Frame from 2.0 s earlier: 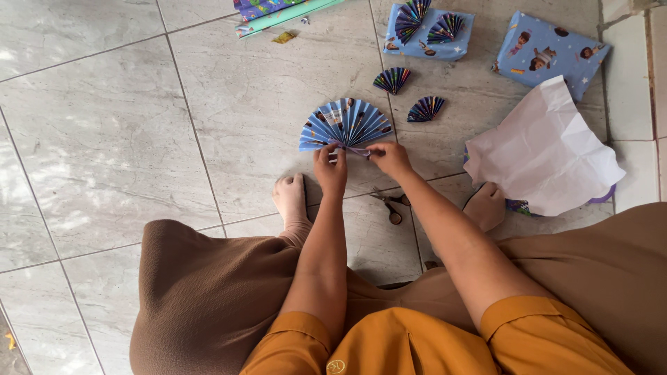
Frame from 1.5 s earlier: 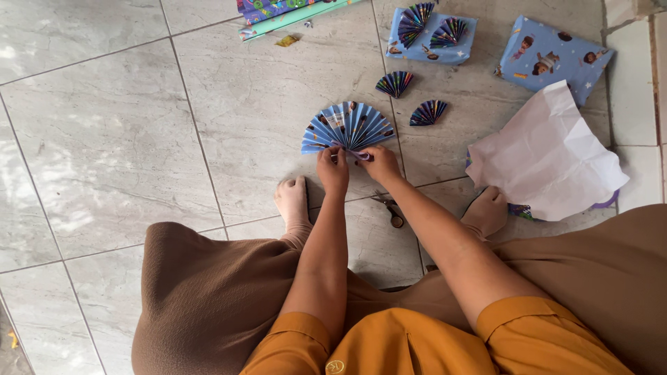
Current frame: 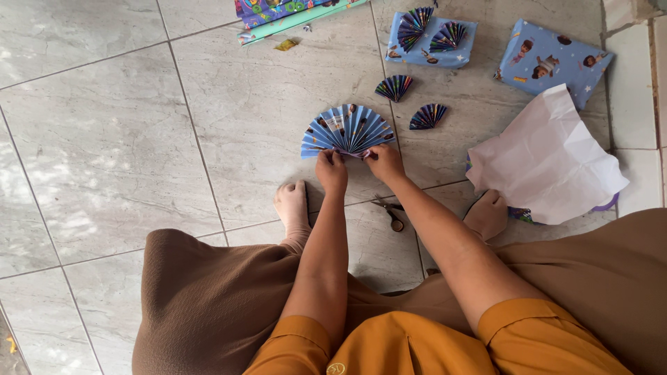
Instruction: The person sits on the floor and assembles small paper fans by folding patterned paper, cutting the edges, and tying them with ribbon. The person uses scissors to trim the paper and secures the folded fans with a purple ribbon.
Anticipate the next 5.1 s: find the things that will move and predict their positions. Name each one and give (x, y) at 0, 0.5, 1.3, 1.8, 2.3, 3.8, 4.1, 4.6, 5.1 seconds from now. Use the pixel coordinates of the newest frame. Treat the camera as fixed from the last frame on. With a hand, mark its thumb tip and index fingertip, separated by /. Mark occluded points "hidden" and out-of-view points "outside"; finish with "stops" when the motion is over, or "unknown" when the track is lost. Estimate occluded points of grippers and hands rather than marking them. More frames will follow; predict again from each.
large blue pleated paper fan with purple ribbon: (347, 128) (346, 127) (340, 122) (352, 110) (354, 98) (531, 2) outside outside outside
flat gift wrapped in blue cartoon paper: (553, 63) (553, 63) (553, 63) (553, 63) (553, 63) (553, 63) (553, 63) (553, 63) (591, 26)
left hand: (336, 151)/(335, 153) (337, 151)/(332, 149) (340, 144)/(330, 145) (333, 127)/(314, 124) (341, 128)/(336, 123) (487, 60)/(487, 50) (535, 36)/(537, 21) (530, 26)/(523, 18) (532, 21)/(527, 12)
right hand: (365, 157)/(367, 152) (365, 161)/(367, 151) (377, 136)/(387, 129) (373, 130)/(387, 111) (370, 126)/(384, 111) outside (662, 55)/outside (606, 67)/(613, 67) (627, 51)/(653, 44)

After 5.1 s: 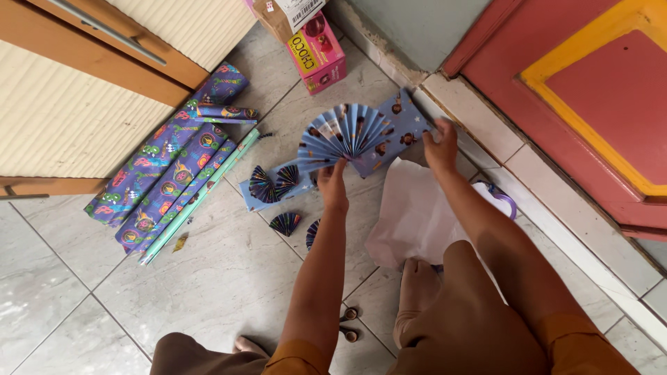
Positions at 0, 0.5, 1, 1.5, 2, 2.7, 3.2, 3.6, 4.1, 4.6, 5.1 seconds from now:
large blue pleated paper fan with purple ribbon: (345, 132) (350, 113) (354, 130) (363, 134) (356, 111) (257, 164) (162, 146) (151, 164) (160, 181) (139, 189) (113, 215)
flat gift wrapped in blue cartoon paper: (390, 132) (387, 132) (378, 138) (376, 126) (387, 126) (294, 137) (239, 121) (206, 120) (196, 149) (168, 163) (146, 182)
left hand: (342, 160)/(338, 154) (347, 138)/(344, 134) (349, 153)/(346, 150) (359, 158)/(357, 156) (344, 156)/(344, 145) (258, 226)/(216, 198) (186, 226)/(163, 195) (182, 231)/(166, 208) (189, 232)/(172, 214) (178, 255)/(121, 217) (161, 306)/(16, 320)
right hand: (425, 131)/(437, 119) (403, 139)/(411, 135) (397, 147)/(401, 142) (395, 160)/(402, 130) (445, 123)/(447, 94) (441, 96)/(427, 66) (365, 50)/(368, 19) (424, 86)/(407, 19) (323, 176)/(332, 162) (326, 189)/(335, 173) (328, 188)/(327, 164)

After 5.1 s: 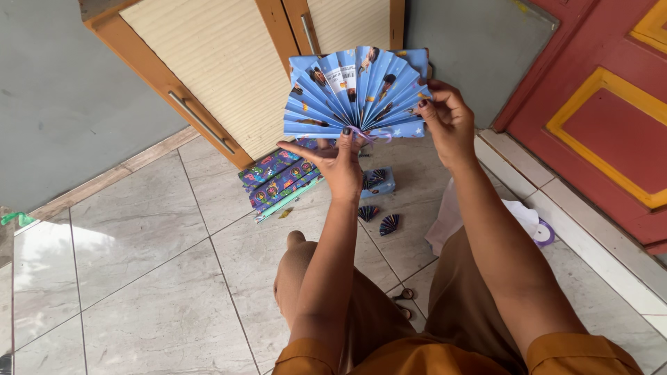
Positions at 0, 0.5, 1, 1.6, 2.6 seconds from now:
large blue pleated paper fan with purple ribbon: (354, 91) (341, 86) (342, 86) (345, 89) (358, 92)
flat gift wrapped in blue cartoon paper: (360, 93) (338, 84) (337, 82) (341, 86) (356, 88)
left hand: (348, 133)/(281, 139) (335, 130)/(273, 132) (334, 131)/(277, 131) (337, 131)/(284, 130) (342, 137)/(313, 121)
right hand: (423, 103)/(423, 97) (439, 90)/(433, 95) (421, 106)/(420, 101) (380, 125)/(379, 123) (380, 126)/(385, 113)

